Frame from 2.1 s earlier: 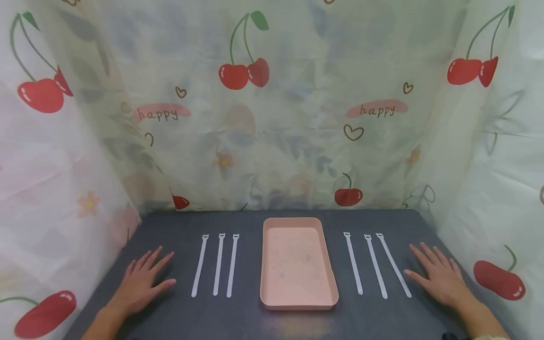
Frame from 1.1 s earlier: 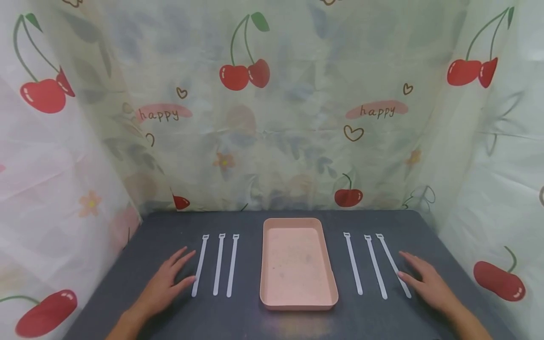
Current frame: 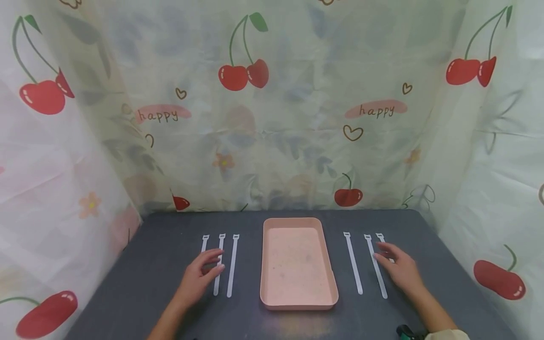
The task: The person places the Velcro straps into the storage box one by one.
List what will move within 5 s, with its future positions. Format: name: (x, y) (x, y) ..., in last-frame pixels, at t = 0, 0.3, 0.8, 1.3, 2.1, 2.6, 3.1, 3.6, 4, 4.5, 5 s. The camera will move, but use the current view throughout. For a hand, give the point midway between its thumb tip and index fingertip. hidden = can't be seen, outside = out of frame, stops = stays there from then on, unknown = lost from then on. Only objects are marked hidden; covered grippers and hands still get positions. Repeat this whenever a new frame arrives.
white Velcro strap: (353, 263) (353, 263) (353, 263) (353, 263) (353, 263) (351, 262) (347, 266) (342, 258) (335, 251) (319, 245) (302, 249)
left hand: (226, 255) (236, 253) (252, 251) (262, 254) (265, 259) stops
right hand: (372, 246) (364, 244) (354, 245) (352, 247) (351, 248) (348, 246) (340, 249) (334, 237) (328, 229) (313, 224) (298, 227)

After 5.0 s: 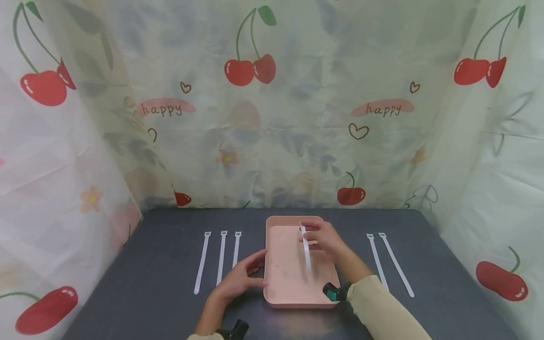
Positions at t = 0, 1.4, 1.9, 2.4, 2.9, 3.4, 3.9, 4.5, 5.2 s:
white Velcro strap: (306, 247) (292, 257) (295, 259) (294, 258) (286, 258) (278, 258) (274, 260) stops
right hand: (301, 226) (289, 240) (291, 242) (291, 244) (284, 244) (277, 245) stops

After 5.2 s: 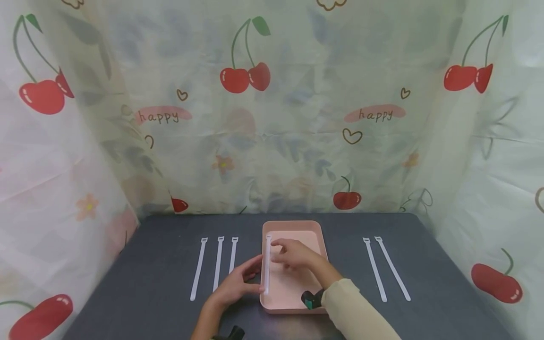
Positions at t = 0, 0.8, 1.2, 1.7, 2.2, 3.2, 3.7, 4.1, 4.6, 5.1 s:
white Velcro strap: (375, 269) (375, 269) (375, 269) (375, 269) (375, 269) (375, 269) (374, 269) (374, 269) (369, 271) (361, 270)
right hand: (272, 249) (292, 240) (308, 237) (326, 243) (343, 247) (366, 253) (367, 252) (368, 252) (362, 253) (352, 249)

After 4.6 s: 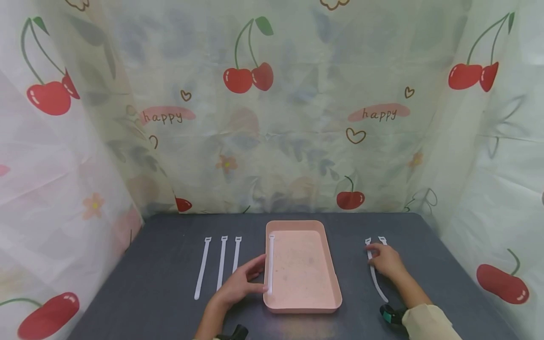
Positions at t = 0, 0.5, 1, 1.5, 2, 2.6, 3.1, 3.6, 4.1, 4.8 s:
white Velcro strap: (372, 271) (365, 270) (355, 265) (349, 262) (342, 257) (335, 256) (329, 257) (322, 259) (316, 262) (306, 263)
right hand: (365, 253) (355, 249) (346, 241) (339, 236) (332, 231) (325, 230) (319, 231) (312, 235) (308, 237) (300, 238)

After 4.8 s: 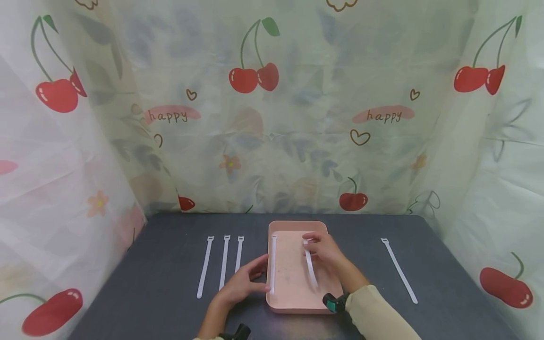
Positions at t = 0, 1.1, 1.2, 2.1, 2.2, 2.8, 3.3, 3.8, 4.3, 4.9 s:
white Velcro strap: (309, 263) (303, 264) (303, 263) (298, 265) (294, 265) (286, 265) stops
right hand: (303, 238) (298, 243) (299, 243) (295, 246) (293, 246) (284, 246) (281, 246) (285, 241) (291, 235) (310, 229)

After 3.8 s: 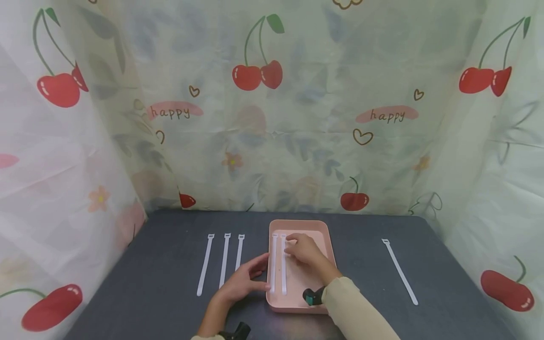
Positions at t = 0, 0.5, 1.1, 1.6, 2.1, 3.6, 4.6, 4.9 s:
right hand: (286, 240) (292, 234) (311, 228) (332, 235) (348, 243) (389, 253) (386, 254) (378, 254)

